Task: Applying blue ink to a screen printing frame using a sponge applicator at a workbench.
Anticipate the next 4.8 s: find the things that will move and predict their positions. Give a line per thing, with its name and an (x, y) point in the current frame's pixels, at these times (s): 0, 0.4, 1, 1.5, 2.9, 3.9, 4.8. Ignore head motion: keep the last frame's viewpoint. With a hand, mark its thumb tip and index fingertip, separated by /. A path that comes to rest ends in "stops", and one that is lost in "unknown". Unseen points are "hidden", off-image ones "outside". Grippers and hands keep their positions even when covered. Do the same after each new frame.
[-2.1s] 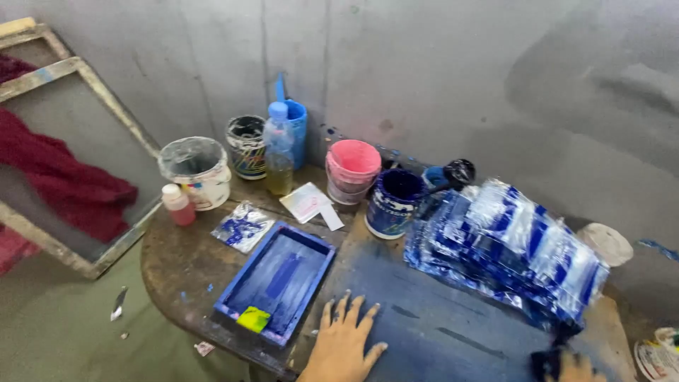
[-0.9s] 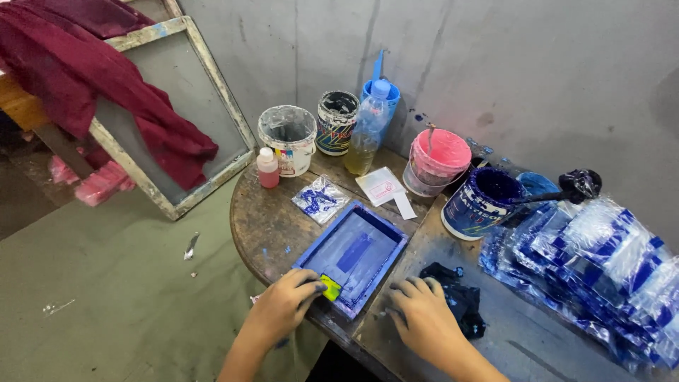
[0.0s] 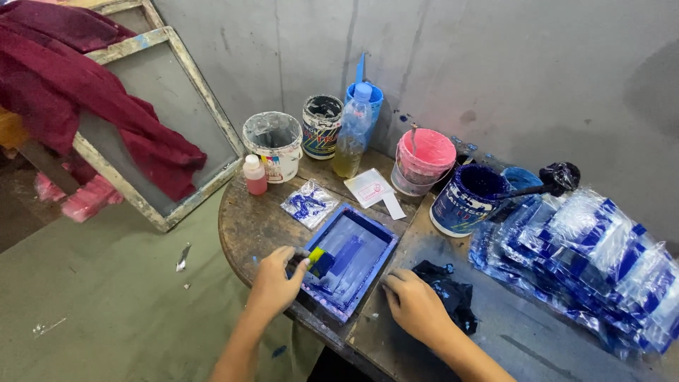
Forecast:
small yellow squeegee: (319, 261) (327, 284) (322, 293) (320, 297) (302, 245) (315, 257) (398, 269)
small blue screen printing frame: (345, 261) (345, 261) (345, 261) (345, 261) (342, 257) (357, 272) (451, 296)
dark ink-stained rag: (447, 295) (447, 295) (447, 295) (447, 295) (447, 295) (447, 295) (553, 344)
left hand: (307, 261)/(295, 248) (305, 286)/(319, 271) (301, 301)/(313, 291) (300, 301)/(314, 291) (288, 245)/(292, 238) (307, 256)/(310, 249) (405, 263)/(407, 262)
right hand: (386, 287)/(382, 286) (379, 289)/(370, 276) (359, 305)/(357, 293) (359, 306)/(356, 291) (382, 280)/(370, 273) (399, 296)/(403, 256) (562, 314)/(565, 298)

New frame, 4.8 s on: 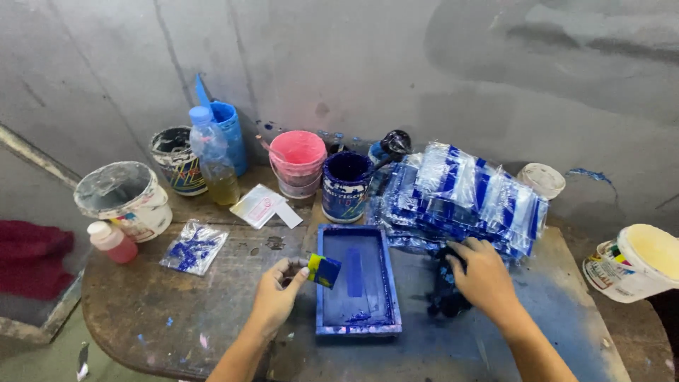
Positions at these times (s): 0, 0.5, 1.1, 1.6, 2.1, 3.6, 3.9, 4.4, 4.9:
small yellow squeegee: (324, 271) (386, 230) (379, 231) (385, 233) (391, 237) (395, 239) (395, 238) (401, 259) (394, 259)
dark ink-stained rag: (448, 286) (457, 301) (444, 297) (441, 291) (454, 281) (424, 293) (428, 286) (425, 294) (428, 292)
left hand: (306, 270)/(309, 268) (373, 227)/(373, 223) (365, 228)/(366, 225) (373, 235)/(375, 224) (378, 239)/(380, 231) (386, 248)/(381, 243) (387, 250)/(382, 247) (389, 260)/(389, 255) (392, 259)/(395, 251)
right hand: (450, 257)/(449, 241) (453, 273)/(453, 273) (444, 272)/(452, 267) (436, 300)/(430, 301) (499, 239)/(498, 233) (429, 253)/(421, 244) (408, 265)/(407, 248) (424, 255)/(422, 247) (412, 264)/(401, 250)

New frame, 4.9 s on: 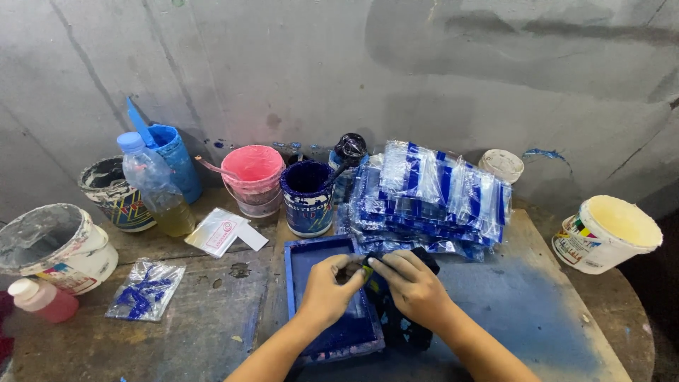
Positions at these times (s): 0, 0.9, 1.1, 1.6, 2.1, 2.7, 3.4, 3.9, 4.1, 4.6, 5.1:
small yellow squeegee: (366, 272) (366, 266) (366, 265) (365, 264) (361, 256) (366, 259) (367, 258) (372, 267) (370, 268) (369, 265) (374, 262)
left hand: (364, 271)/(367, 262) (356, 268)/(362, 259) (356, 267)/(362, 258) (353, 265)/(357, 254) (349, 259)/(352, 248) (354, 261)/(357, 250) (355, 261)/(357, 251) (368, 272)/(370, 262) (368, 271)/(370, 262) (367, 270)/(369, 260) (363, 272)/(368, 255)
right hand: (385, 274)/(372, 261) (393, 275)/(378, 267) (393, 275)/(380, 267) (396, 274)/(380, 268) (406, 261)/(396, 254) (418, 248)/(405, 251) (403, 260)/(395, 256) (391, 262)/(385, 255) (382, 267)/(379, 258) (381, 269)/(379, 257) (383, 277)/(372, 266)

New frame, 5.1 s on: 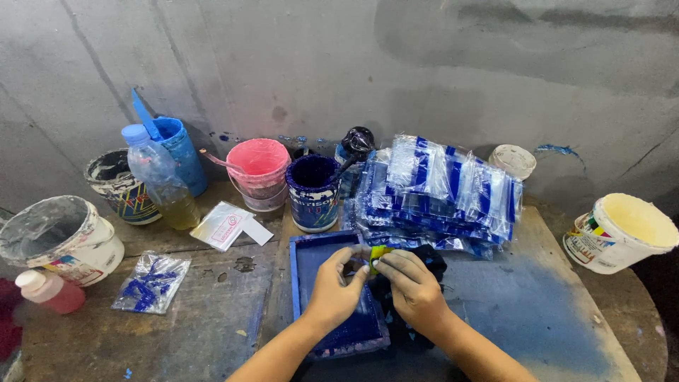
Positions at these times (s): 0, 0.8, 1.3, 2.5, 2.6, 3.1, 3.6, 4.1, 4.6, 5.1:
small yellow squeegee: (379, 258) (369, 263) (370, 263) (364, 259) (368, 262) (367, 258) (356, 247) (356, 245) (358, 248) (360, 249)
left hand: (368, 268)/(373, 251) (360, 257)/(363, 256) (361, 256)/(361, 255) (354, 252)/(355, 249) (358, 255)/(359, 252) (356, 252)/(357, 249) (345, 239)/(341, 239) (344, 238)/(340, 239) (347, 241)/(344, 241) (349, 243)/(346, 242)
right hand: (388, 272)/(377, 262) (377, 292)/(369, 284) (400, 269)/(386, 266) (403, 266)/(394, 264) (404, 264)/(394, 262) (391, 274)/(381, 270) (403, 258)/(403, 249) (409, 287)/(392, 295) (450, 257)/(437, 251) (441, 250)/(432, 242)

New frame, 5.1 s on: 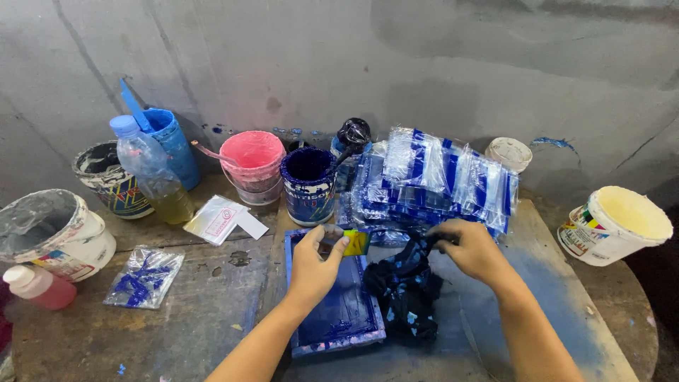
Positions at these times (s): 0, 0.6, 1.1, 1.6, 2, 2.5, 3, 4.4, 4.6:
small yellow squeegee: (355, 243) (368, 250) (373, 253) (370, 255) (372, 254) (371, 252) (373, 256) (371, 247) (373, 247)
left hand: (344, 236)/(341, 236) (354, 244)/(353, 241) (364, 252)/(362, 247) (364, 257)/(362, 251) (367, 258)/(365, 253) (362, 255)/(362, 248) (366, 258)/(365, 253) (360, 252)/(357, 245) (359, 251)/(358, 245)
right hand: (436, 244)/(427, 235) (430, 236)/(432, 217) (400, 248)/(400, 238) (377, 271)/(373, 257) (380, 264)/(378, 253) (378, 270)/(375, 256) (380, 268)/(380, 256) (383, 262)/(384, 253) (367, 279)/(366, 268)

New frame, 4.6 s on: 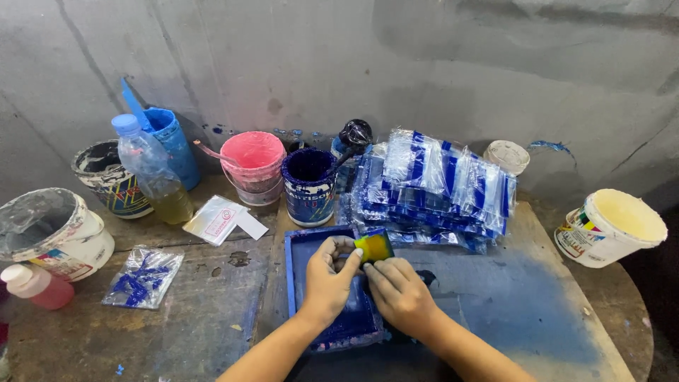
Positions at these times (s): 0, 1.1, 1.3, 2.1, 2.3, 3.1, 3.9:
left hand: (359, 252)/(358, 246) (358, 251)/(355, 245) (363, 256)/(361, 252) (354, 246)/(357, 239) (356, 250)/(357, 239) (356, 247)/(349, 229) (370, 266)/(374, 253)
right hand: (367, 280)/(367, 268) (386, 262)/(384, 252) (389, 259)/(390, 250) (411, 235)/(409, 228) (406, 241)/(404, 235) (406, 246)/(401, 241) (385, 267)/(381, 255)

